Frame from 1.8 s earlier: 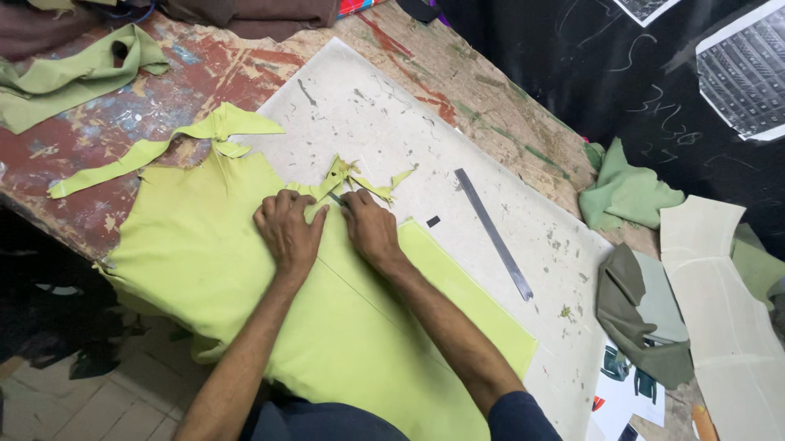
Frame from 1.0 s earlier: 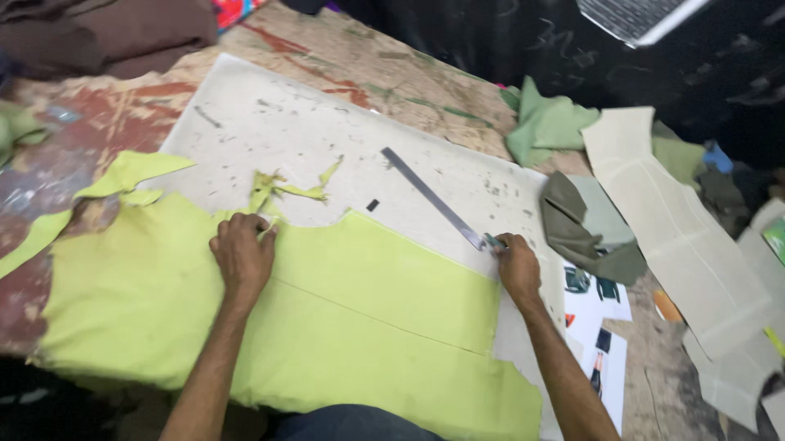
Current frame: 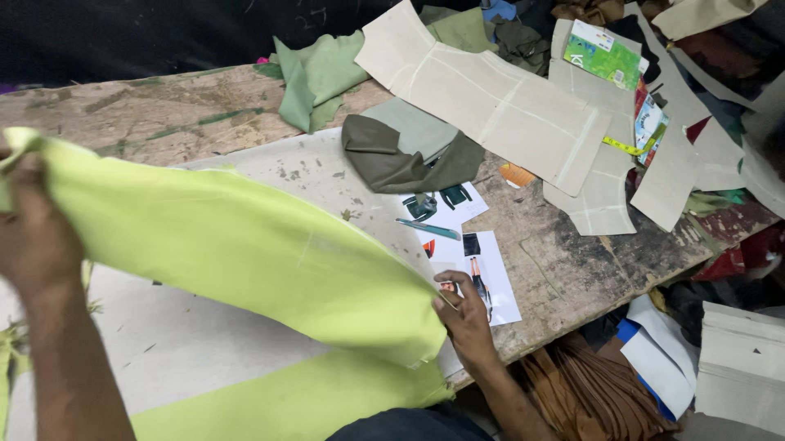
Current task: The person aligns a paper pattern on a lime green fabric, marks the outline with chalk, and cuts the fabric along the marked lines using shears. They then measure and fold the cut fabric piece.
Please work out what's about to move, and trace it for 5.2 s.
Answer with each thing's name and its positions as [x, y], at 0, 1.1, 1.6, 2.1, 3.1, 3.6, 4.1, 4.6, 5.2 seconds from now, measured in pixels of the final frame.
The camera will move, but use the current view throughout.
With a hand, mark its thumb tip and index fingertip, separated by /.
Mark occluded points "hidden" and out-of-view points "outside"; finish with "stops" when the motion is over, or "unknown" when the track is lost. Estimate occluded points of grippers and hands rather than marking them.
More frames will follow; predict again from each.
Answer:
lime green cut fabric panel: [239, 245] [343, 241] [341, 213] [326, 283] stops
steel ruler: [220, 230] [220, 230] [220, 230] [220, 230] [214, 255] [203, 256] [123, 227] [79, 262] [79, 262]
grey-green leather panel: [415, 126] [415, 126] [415, 126] [415, 126] [415, 126] [415, 120] [458, 3] [344, 137] [274, 277]
left hand: [54, 173]/[45, 167] [273, 160]/[263, 142] [377, 238]/[344, 212] [408, 331]/[395, 278] [240, 267]/[212, 242] [218, 261]/[205, 245] [121, 220]/[99, 207] [331, 200]/[325, 139] [116, 304]/[119, 299]
right hand: [433, 302]/[435, 283] [430, 330]/[420, 302] [435, 317]/[427, 282] [394, 319]/[387, 287] [334, 293]/[314, 261] [448, 148]/[430, 129] outside [362, 7]/outside [352, 203]/[353, 196]

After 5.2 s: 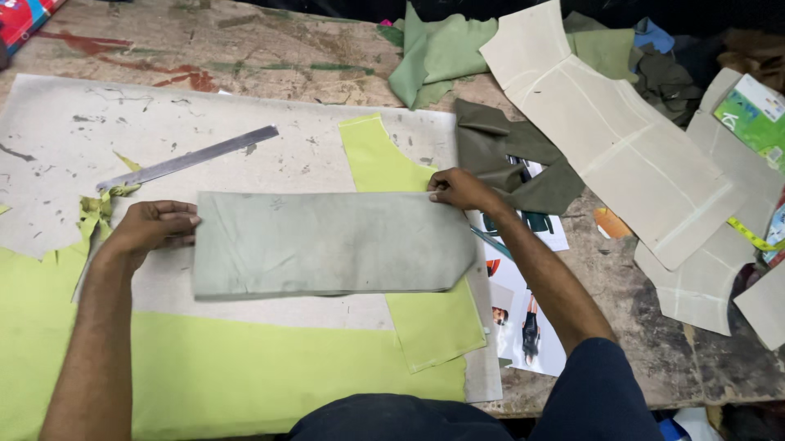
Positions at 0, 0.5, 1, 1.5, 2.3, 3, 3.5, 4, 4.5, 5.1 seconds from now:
grey-green leather panel: [331, 243] [321, 250] [306, 225] [282, 261] [298, 283] [312, 279] [316, 282] [313, 277] stops
left hand: [194, 218]/[196, 214] [208, 241]/[202, 237] [293, 347]/[272, 326] [309, 370]/[290, 351] [318, 300]/[304, 256] [278, 185]/[253, 159] [276, 165]/[256, 152] [275, 158]/[263, 159] [285, 170]/[271, 153] [288, 158]/[276, 149]
right hand: [431, 198]/[433, 192] [433, 224]/[430, 199] [326, 75]/[283, 32] [346, 342]/[358, 298] [369, 389]/[389, 347] [403, 386]/[403, 385] [391, 387]/[400, 381] [402, 380]/[395, 390] [381, 389]/[405, 392] [391, 379]/[399, 381]

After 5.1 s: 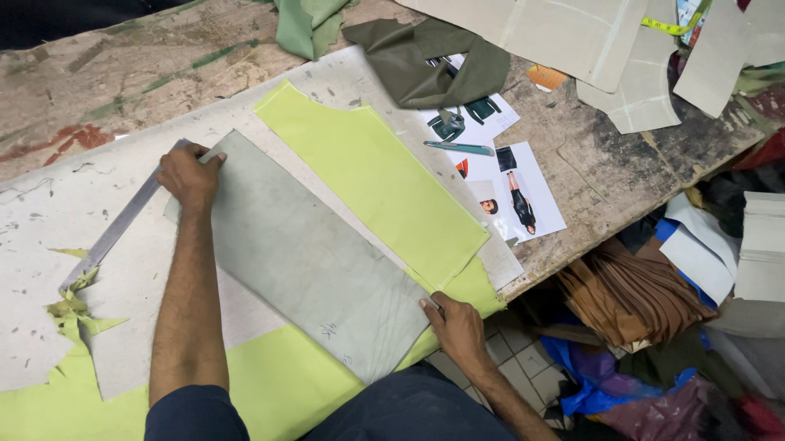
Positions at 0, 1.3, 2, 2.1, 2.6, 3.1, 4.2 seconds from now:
grey-green leather panel: [307, 257] [320, 247] [319, 243] [320, 244] [310, 229] [317, 231] [321, 232]
left hand: [222, 158]/[205, 155] [241, 134]/[242, 132] [240, 127]/[226, 125] [241, 130]/[229, 125] [241, 139]/[233, 131] [237, 142]/[230, 135] [378, 209]/[337, 180]
right hand: [422, 304]/[430, 302] [423, 302]/[432, 307] [424, 301]/[433, 304] [425, 301]/[432, 303] [415, 322]/[424, 321] [440, 294]/[446, 309] [445, 295]/[460, 309]

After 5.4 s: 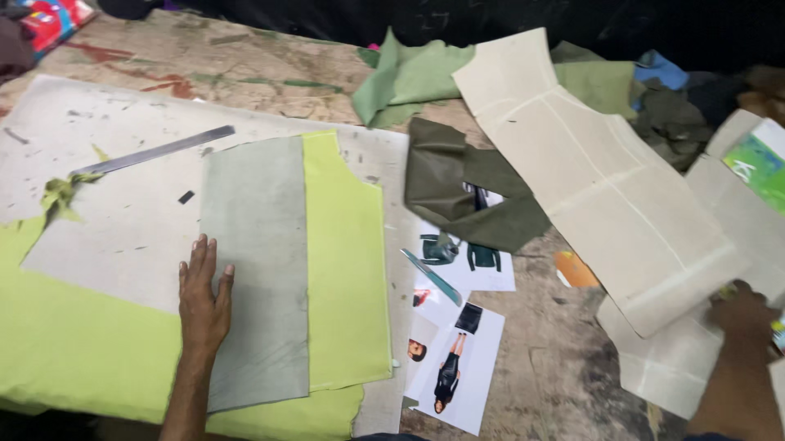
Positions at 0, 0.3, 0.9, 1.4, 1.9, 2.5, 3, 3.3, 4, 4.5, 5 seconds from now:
yellow measuring tape: [730, 292] [738, 277] [779, 205] outside [527, 379] [494, 344] [469, 308] [476, 302] [405, 257] [377, 237] [347, 203]
left hand: [230, 269]/[210, 241] [226, 279]/[188, 257] [330, 318]/[221, 307] outside [208, 417]/[204, 420] [396, 434]/[395, 440] [244, 334]/[249, 335] [278, 353]/[287, 349] [263, 272]/[257, 237] [290, 263]/[274, 221] [287, 257]/[269, 213]
right hand: [704, 299]/[732, 269] [722, 249]/[751, 227] [540, 219]/[534, 205] [622, 326]/[606, 312] outside outside/[403, 380] [519, 303]/[521, 315] [578, 253]/[588, 242] [341, 260]/[337, 244] [315, 240]/[323, 234] [294, 217]/[300, 211]

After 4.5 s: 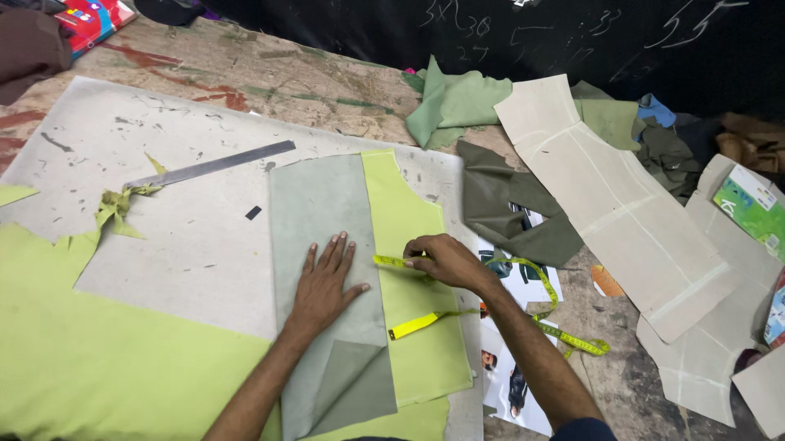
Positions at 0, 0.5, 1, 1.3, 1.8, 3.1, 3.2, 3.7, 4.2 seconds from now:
yellow measuring tape: [509, 263] [493, 244] [463, 244] [461, 241] [461, 240] [469, 245] [471, 243] [470, 242] [392, 205]
left hand: [366, 286]/[349, 242] [369, 280]/[349, 235] [363, 277]/[346, 242] [304, 245]/[290, 227] [298, 245]/[282, 224] stops
right hand: [408, 263]/[410, 257] [385, 240]/[386, 234] [302, 220]/[308, 221] [301, 219]/[311, 220] [299, 217]/[310, 218] [308, 208]/[320, 213] [309, 209]/[320, 212] [313, 212]/[326, 213] [398, 206]/[408, 208]

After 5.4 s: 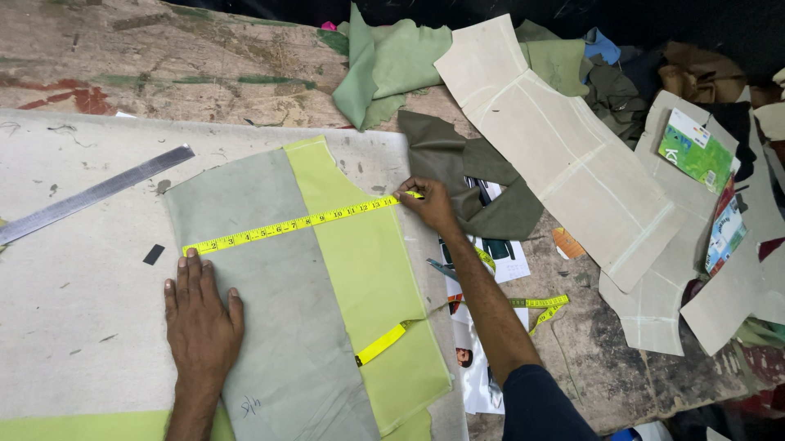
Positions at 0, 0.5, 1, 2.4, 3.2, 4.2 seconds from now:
yellow measuring tape: [356, 209] [358, 212] [359, 219] [354, 221] [405, 209] [395, 213]
left hand: [231, 290]/[203, 264] [234, 292]/[207, 264] [240, 297]/[213, 270] [219, 306]/[203, 266] stops
right hand: [396, 195]/[399, 193] [398, 195]/[403, 192] [401, 201]/[405, 198] [398, 203]/[406, 199] [337, 197]/[347, 184] [291, 192]/[308, 164]

